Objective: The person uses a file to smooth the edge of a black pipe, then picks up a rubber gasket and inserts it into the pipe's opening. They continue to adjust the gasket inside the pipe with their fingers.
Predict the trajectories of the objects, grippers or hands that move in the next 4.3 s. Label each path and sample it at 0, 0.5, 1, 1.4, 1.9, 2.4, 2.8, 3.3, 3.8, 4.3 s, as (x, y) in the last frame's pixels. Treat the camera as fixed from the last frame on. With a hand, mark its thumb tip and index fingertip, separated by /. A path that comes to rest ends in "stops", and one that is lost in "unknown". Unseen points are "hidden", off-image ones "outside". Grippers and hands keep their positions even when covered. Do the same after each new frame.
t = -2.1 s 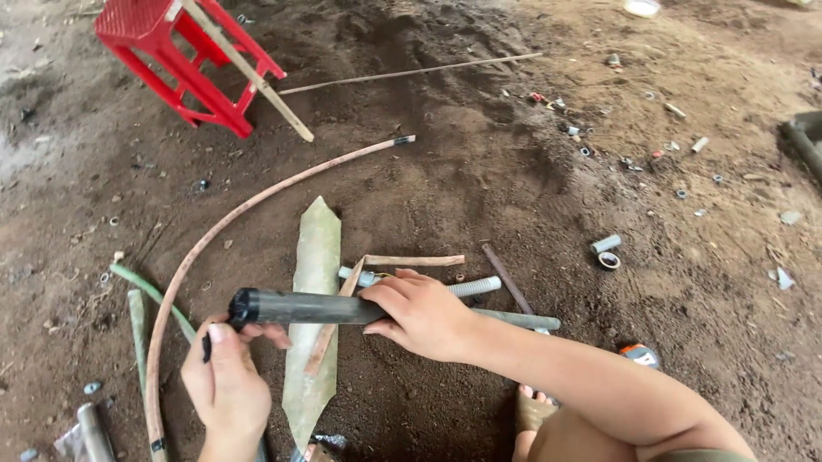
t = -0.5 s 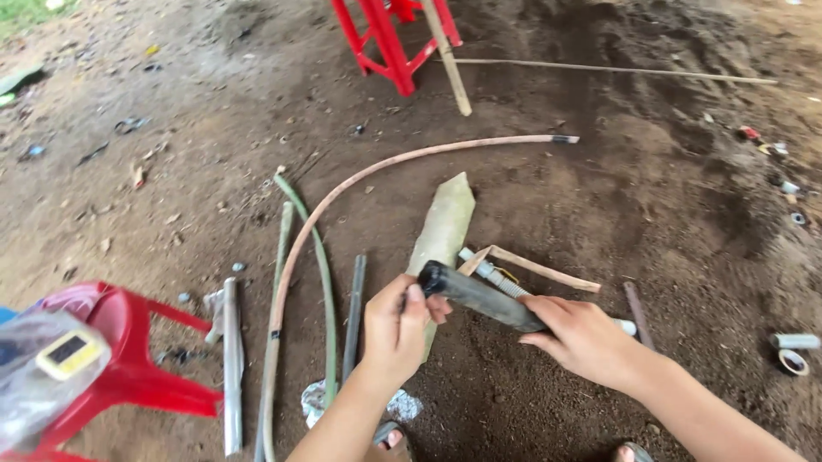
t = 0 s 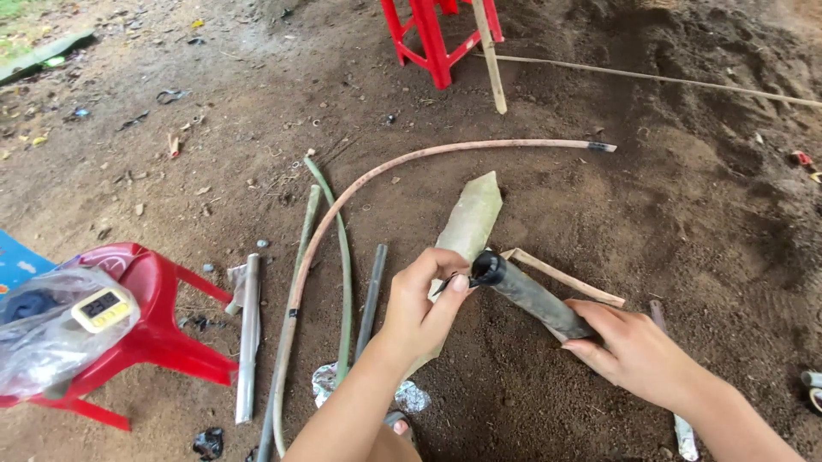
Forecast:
dark grey plastic pipe: (550, 311) (559, 306) (544, 340) (519, 369) (509, 357) (523, 328) (527, 323) (527, 321) (527, 320) (530, 314)
strip of black tape: (462, 277) (465, 260) (459, 274) (457, 303) (441, 305) (463, 329) (448, 297) (440, 294) stops
left hand: (463, 281)/(463, 270) (447, 265)/(450, 245) (458, 268)/(453, 254) (460, 286)/(446, 256) (447, 308)/(424, 262) (458, 359)/(433, 226) (458, 318)/(455, 287) (440, 309)/(452, 293) (433, 308)/(447, 292) (424, 314)/(439, 305)
right hand: (568, 343)/(568, 310) (576, 341)/(574, 306) (559, 373)/(550, 333) (547, 401)/(523, 361) (533, 382)/(520, 349) (543, 357)/(537, 320) (546, 352)/(544, 317) (546, 353)/(543, 313) (544, 353)/(542, 313) (547, 347)/(547, 306)

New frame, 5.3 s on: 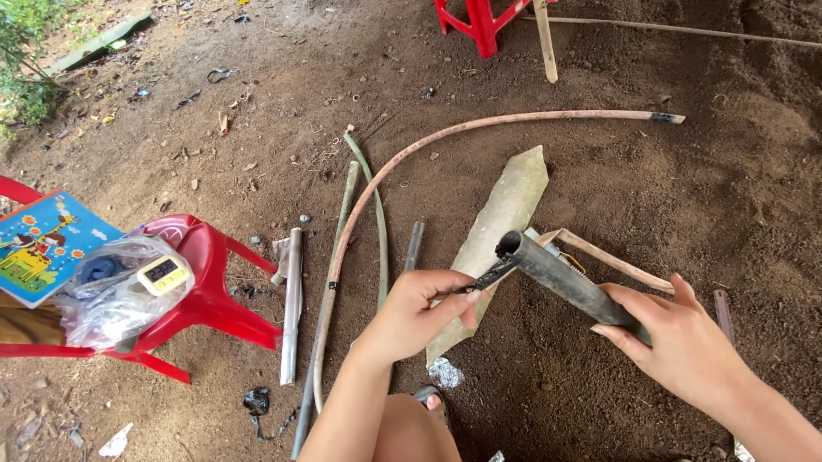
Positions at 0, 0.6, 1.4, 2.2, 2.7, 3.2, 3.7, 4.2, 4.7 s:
dark grey plastic pipe: (591, 298) (604, 287) (685, 272) (632, 303) (555, 339) (573, 343) (582, 339) (587, 345) (667, 243)
strip of black tape: (485, 277) (489, 273) (452, 250) (443, 254) (378, 286) (357, 295) (364, 294) (354, 311) (342, 329)
left hand: (473, 300)/(482, 302) (469, 300)/(478, 297) (434, 290)/(458, 233) (448, 270)/(446, 254) (402, 295)/(386, 290) (361, 294)/(358, 294) (364, 302)/(356, 281) (362, 304)/(355, 283) (509, 357)/(494, 303)
right hand: (605, 334)/(608, 289) (616, 314)/(623, 277) (682, 312)/(702, 266) (644, 347)/(652, 304) (563, 364)/(559, 324) (624, 349)/(579, 320) (628, 348)/(588, 313) (625, 355)/(588, 321) (544, 313)/(513, 305)

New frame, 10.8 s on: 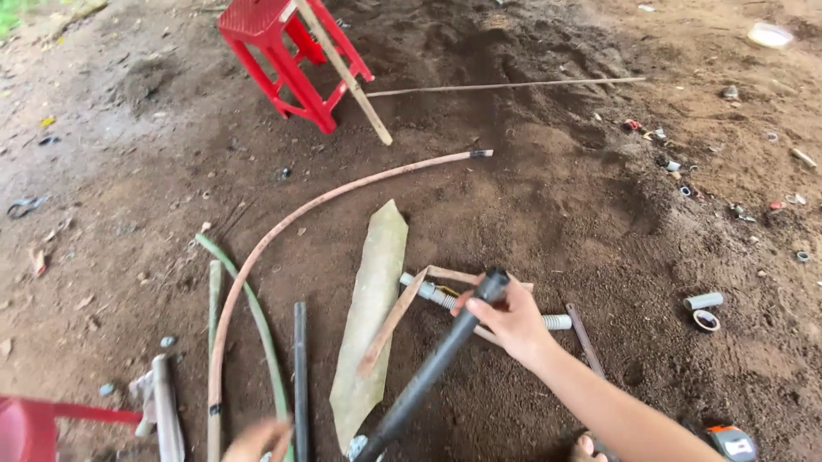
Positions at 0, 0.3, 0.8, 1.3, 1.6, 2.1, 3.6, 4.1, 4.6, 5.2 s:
dark grey plastic pipe: (430, 370) (403, 377) (439, 366) (489, 260) (498, 258) (506, 278) (423, 358) (426, 355) (427, 352) (432, 346)
strip of black tape: (495, 282) (482, 246) (509, 226) (510, 224) (513, 228) (521, 235) (480, 251) (492, 235) stops
left hand: (295, 422)/(294, 401) (405, 316)/(416, 293) (456, 287)/(468, 252) (488, 257)/(491, 219) (480, 245)/(500, 213) (500, 267)/(501, 228) (487, 301)/(488, 228) (499, 277)/(488, 217) (489, 261)/(494, 216) (471, 245)/(503, 213)
right hand: (466, 299)/(471, 281) (452, 274)/(456, 253) (483, 272)/(458, 196) (483, 267)/(475, 205) (476, 274)/(496, 236) (466, 299)/(504, 221) (505, 267)/(494, 228) (510, 238)/(504, 228) (518, 238)/(511, 238) (529, 232)/(514, 242)

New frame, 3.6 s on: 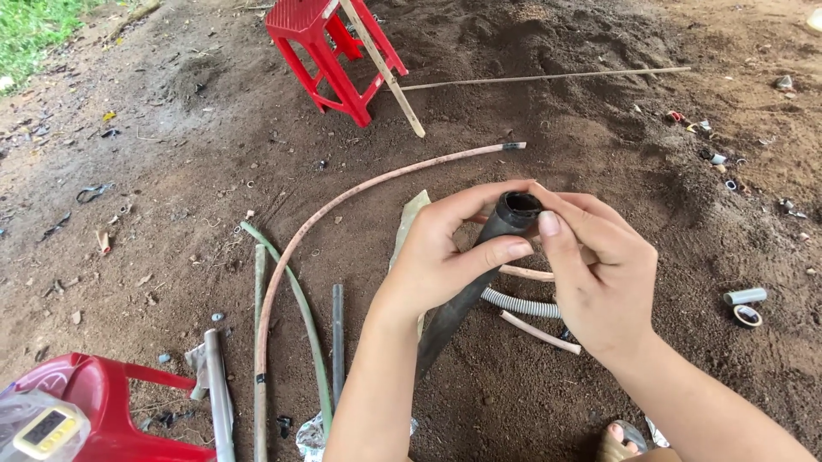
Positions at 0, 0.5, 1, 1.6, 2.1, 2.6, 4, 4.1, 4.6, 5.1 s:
strip of black tape: (519, 209) (529, 198) (531, 195) (531, 200) (528, 201) (532, 217) (536, 232) (536, 229) (534, 225) (534, 223)
left hand: (523, 256)/(527, 187) (535, 236)/(527, 178) (526, 222)/(532, 180) (509, 206)/(541, 179) (519, 220)/(541, 185) (550, 261)/(527, 217) (518, 261)/(532, 227) (518, 259)/(531, 226) (518, 256)/(532, 229) (518, 255)/(533, 194)
right hand: (542, 224)/(533, 188) (546, 203)/(541, 194) (554, 205)/(547, 204) (566, 198)/(550, 209) (548, 200)/(539, 228) (555, 220)/(554, 245) (556, 232)/(561, 250) (555, 229)/(561, 249) (555, 219)/(562, 242) (559, 214)/(563, 235)

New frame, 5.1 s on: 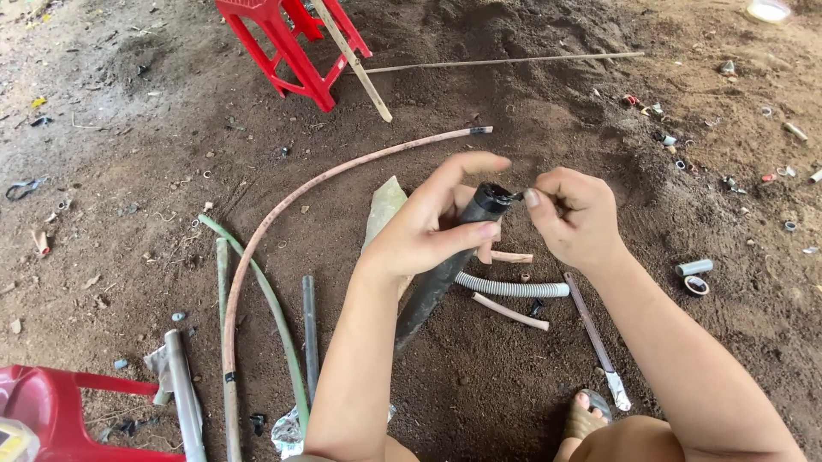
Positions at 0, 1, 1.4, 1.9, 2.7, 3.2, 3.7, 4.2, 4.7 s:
dark grey plastic pipe: (439, 277) (467, 300) (478, 314) (483, 317) (533, 221) (508, 212) (483, 225) (434, 304) (455, 314)
strip of black tape: (507, 198) (523, 203) (530, 181) (539, 163) (566, 173) (542, 197) (526, 209) (534, 198) (529, 199)
left hand: (494, 228)/(507, 166) (518, 271)/(533, 148) (546, 286)/(560, 161) (559, 279)/(557, 154) (555, 238)/(503, 130) (513, 215)/(482, 131) (505, 221)/(467, 122) (502, 241)/(476, 137) (508, 250)/(479, 137)
right hand: (531, 187)/(536, 208) (527, 186)/(529, 194) (531, 175)/(532, 183) (548, 152)/(548, 162) (578, 165)/(569, 146) (552, 187)/(554, 175) (553, 199)/(561, 187) (549, 186)/(545, 164) (538, 194)/(535, 167)

